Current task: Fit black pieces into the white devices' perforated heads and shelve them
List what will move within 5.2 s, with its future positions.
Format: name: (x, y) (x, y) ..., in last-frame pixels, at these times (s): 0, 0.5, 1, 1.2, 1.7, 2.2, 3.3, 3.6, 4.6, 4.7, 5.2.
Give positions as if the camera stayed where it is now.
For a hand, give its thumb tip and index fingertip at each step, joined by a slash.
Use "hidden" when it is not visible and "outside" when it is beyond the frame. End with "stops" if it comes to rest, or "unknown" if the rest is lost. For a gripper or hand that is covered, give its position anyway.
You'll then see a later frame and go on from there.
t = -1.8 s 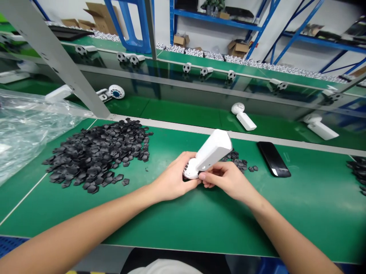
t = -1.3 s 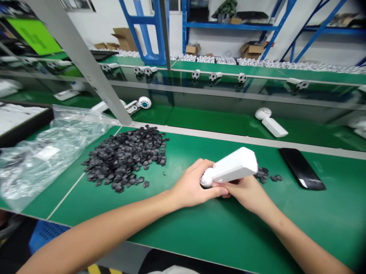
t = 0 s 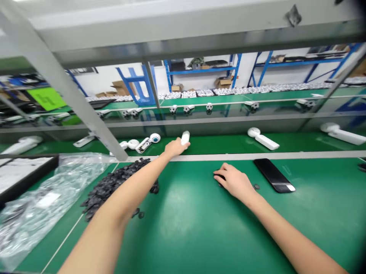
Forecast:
white round-headed device: (185, 139) (200, 144) stops
white round-headed device: (148, 142) (158, 138) (201, 172) (209, 201) (187, 195) (183, 201) (186, 202) (187, 204) stops
small black pentagon piece: hidden hidden hidden hidden (218, 175) (196, 191) (199, 194) stops
left hand: (190, 142)/(184, 143) (167, 136)/(163, 133) (194, 173)/(194, 163) (203, 208)/(203, 173) (197, 190)/(195, 178) (189, 181)/(193, 180) (205, 194)/(197, 183) (204, 195)/(200, 183) stops
right hand: (217, 174)/(215, 175) (218, 166)/(216, 172) (218, 186)/(213, 184) (227, 192)/(222, 191) (218, 176)/(219, 178) (197, 193)/(200, 196) (197, 195)/(193, 177) (213, 178)/(205, 176) (221, 185)/(216, 185) (221, 186)/(215, 185) (213, 186)/(209, 182)

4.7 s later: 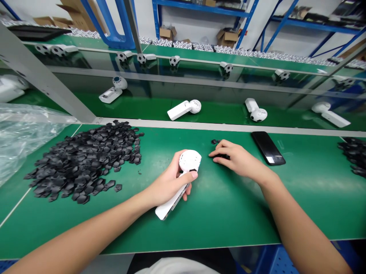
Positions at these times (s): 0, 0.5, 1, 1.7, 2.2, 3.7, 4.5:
white round-headed device: (179, 183) (179, 184) (179, 184) (177, 182) (176, 154) (188, 165) (174, 155)
small black pentagon piece: hidden hidden hidden hidden (198, 164) (197, 173) hidden
left hand: (199, 171)/(194, 156) (198, 171)/(194, 156) (198, 171)/(194, 155) (192, 158)/(190, 154) (186, 164)/(176, 136) (203, 181)/(192, 150) (190, 169)/(177, 141)
right hand: (215, 159)/(209, 158) (207, 159)/(202, 154) (208, 159)/(202, 156) (207, 153)/(206, 157) (201, 168)/(194, 165) (203, 158)/(195, 149) (212, 158)/(212, 157)

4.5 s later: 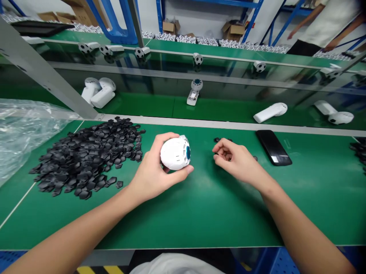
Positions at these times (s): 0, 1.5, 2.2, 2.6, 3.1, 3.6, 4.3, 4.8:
white round-headed device: (175, 153) (187, 154) (190, 155) (189, 156) (189, 157) (190, 156) (179, 139) (181, 140)
small black pentagon piece: (216, 155) (195, 173) hidden hidden hidden hidden hidden hidden
small black pentagon piece: hidden hidden hidden hidden hidden (210, 154) (203, 159) (194, 169)
left hand: (191, 168)/(179, 139) (207, 184)/(193, 149) (201, 180)/(195, 156) (201, 183)/(196, 157) (201, 184)/(196, 158) (201, 185)/(196, 158) (194, 171)/(189, 151) (194, 178)/(196, 154)
right hand: (215, 157)/(214, 155) (191, 175)/(205, 176) (227, 137)/(221, 135) (221, 146)/(216, 144) (221, 144)/(217, 143) (213, 153)/(210, 153) (204, 161)/(204, 160) (195, 173)/(200, 173)

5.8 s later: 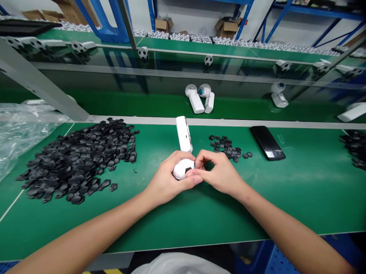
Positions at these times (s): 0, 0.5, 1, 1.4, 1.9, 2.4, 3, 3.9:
white round-headed device: (184, 149) (172, 151) (158, 143) (168, 146) (173, 149) (179, 155) (189, 146) (225, 91)
white round-headed device: (53, 102) (53, 102) (53, 102) (53, 102) (53, 102) (53, 102) (53, 102) (141, 106)
small black pentagon piece: hidden hidden (200, 149) (189, 164) (188, 166) hidden hidden hidden
left hand: (199, 177)/(195, 162) (188, 169)/(171, 132) (187, 164)/(181, 145) (190, 169)/(186, 154) (190, 172)/(189, 153) (200, 182)/(191, 160) (195, 168)/(191, 156) (144, 108)/(148, 102)
right hand: (188, 171)/(198, 172) (212, 146)/(216, 146) (203, 152)/(201, 153) (190, 163)/(195, 169) (189, 168)/(193, 174) (185, 172)/(190, 176) (190, 162)/(195, 165) (198, 152)/(196, 155)

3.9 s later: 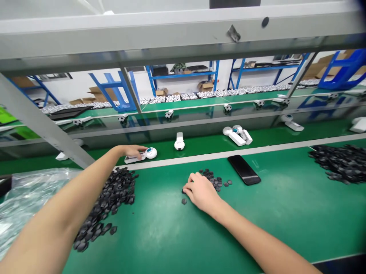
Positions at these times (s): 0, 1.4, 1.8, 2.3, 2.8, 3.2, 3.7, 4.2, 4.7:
white round-headed device: (142, 155) (149, 198) (150, 201) (154, 216) (150, 214) (148, 214) (151, 212) (155, 209) (160, 197)
small black pentagon piece: hidden (189, 199) (184, 200) (172, 205) (172, 205) (172, 203) (171, 200) hidden hidden
small black pentagon piece: hidden hidden hidden hidden hidden hidden hidden (177, 190) (173, 204)
left hand: (143, 157)/(147, 151) (154, 186)/(157, 185) (157, 186)/(160, 190) (167, 193)/(170, 195) (179, 206)/(172, 192) (177, 202)/(173, 195) (168, 192)/(171, 189) (160, 189)/(165, 184) (172, 215)/(161, 181)
right hand: (184, 187)/(184, 190) (189, 201)/(190, 200) (187, 201)/(184, 202) (172, 206)/(176, 211) (174, 204)/(178, 209) (176, 204)/(172, 187) (182, 192)/(176, 187) (178, 191)/(176, 191) (168, 209)/(175, 209)

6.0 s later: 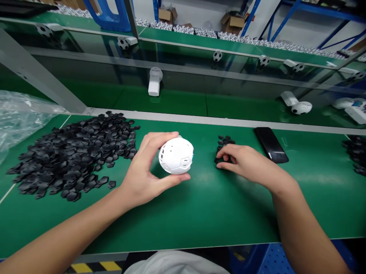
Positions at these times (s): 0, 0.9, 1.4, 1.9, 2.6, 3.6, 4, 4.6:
white round-headed device: (176, 155) (177, 149) (180, 151) (181, 153) (176, 157) (176, 140) (180, 141) (185, 147)
small black pentagon piece: (218, 161) (191, 171) (189, 171) (188, 173) hidden hidden hidden hidden
small black pentagon piece: hidden hidden hidden hidden hidden (188, 169) (188, 173) (187, 177)
left hand: (186, 174)/(178, 137) (183, 169)/(180, 141) (197, 185)/(184, 145) (197, 183)/(186, 148) (183, 175)/(182, 151) (185, 174)/(186, 155) (198, 190)/(193, 160) (198, 190)/(194, 167)
right hand: (219, 164)/(219, 161) (193, 174)/(194, 174) (187, 175)/(198, 180) (187, 173)/(205, 181) (223, 149)/(218, 150) (191, 173)/(193, 174) (183, 178)/(197, 180) (183, 181)/(198, 185)

